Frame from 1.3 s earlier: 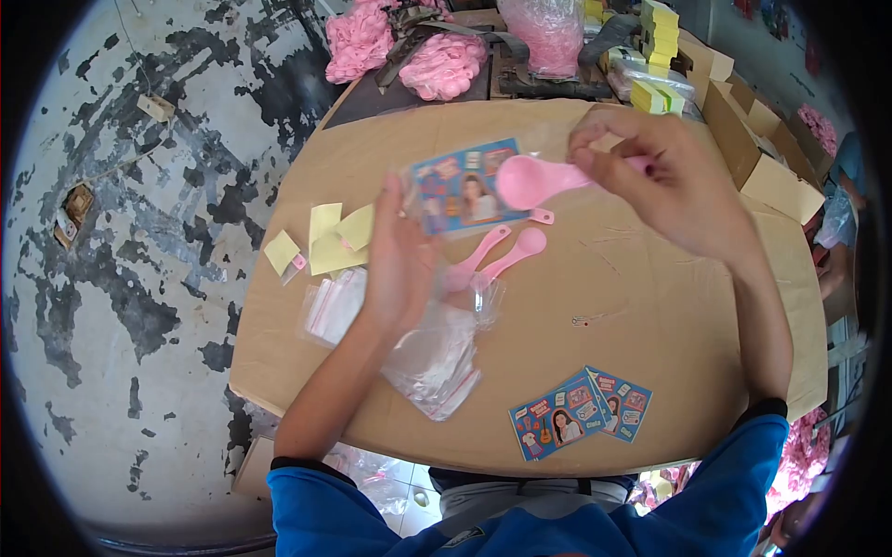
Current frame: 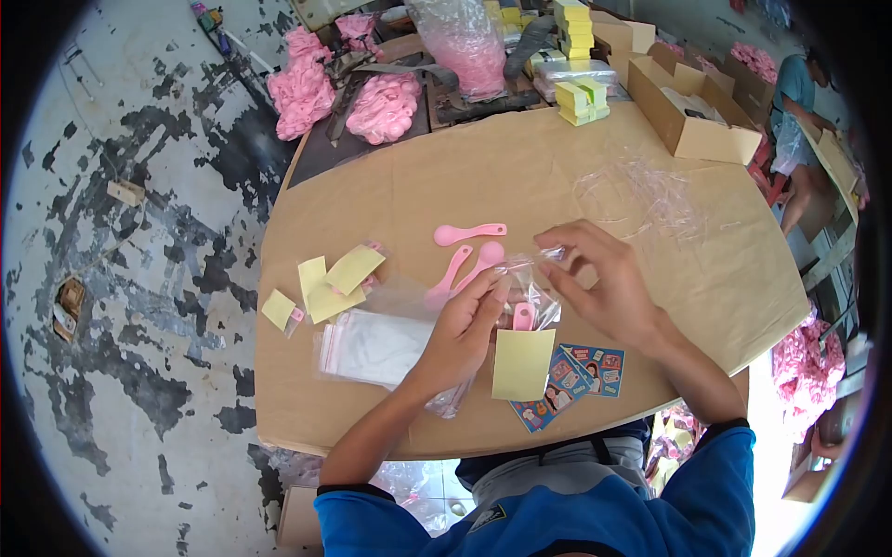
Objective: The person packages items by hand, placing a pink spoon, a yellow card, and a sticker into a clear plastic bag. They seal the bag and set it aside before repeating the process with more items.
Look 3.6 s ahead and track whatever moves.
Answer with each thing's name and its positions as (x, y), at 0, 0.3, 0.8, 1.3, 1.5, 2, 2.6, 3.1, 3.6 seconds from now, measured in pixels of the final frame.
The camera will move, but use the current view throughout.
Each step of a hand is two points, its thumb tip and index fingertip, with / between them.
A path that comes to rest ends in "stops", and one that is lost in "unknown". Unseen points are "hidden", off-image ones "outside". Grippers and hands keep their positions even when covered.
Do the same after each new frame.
pink plastic spoon: (523, 323) (535, 334) (536, 344) (516, 297) (519, 291) (541, 374) (559, 366) (554, 367) (278, 252)
clear plastic bag with yellow-backed sticker card: (524, 348) (533, 358) (528, 365) (522, 310) (522, 305) (551, 390) (562, 392) (562, 390) (323, 281)
left hand: (503, 289)/(516, 262) (511, 307)/(513, 268) (521, 321)/(522, 283) (481, 272)/(500, 274) (485, 267)/(507, 262) (521, 366)/(532, 348) (526, 378)/(553, 360) (555, 388)/(540, 376) (288, 272)/(276, 255)
right hand: (545, 273)/(538, 245) (537, 296)/(534, 267) (541, 295)/(547, 280) (642, 192)/(628, 184) (581, 254)/(571, 227) (555, 367)/(543, 353) (605, 361)/(577, 360) (579, 356)/(576, 337) (585, 345)/(579, 333)

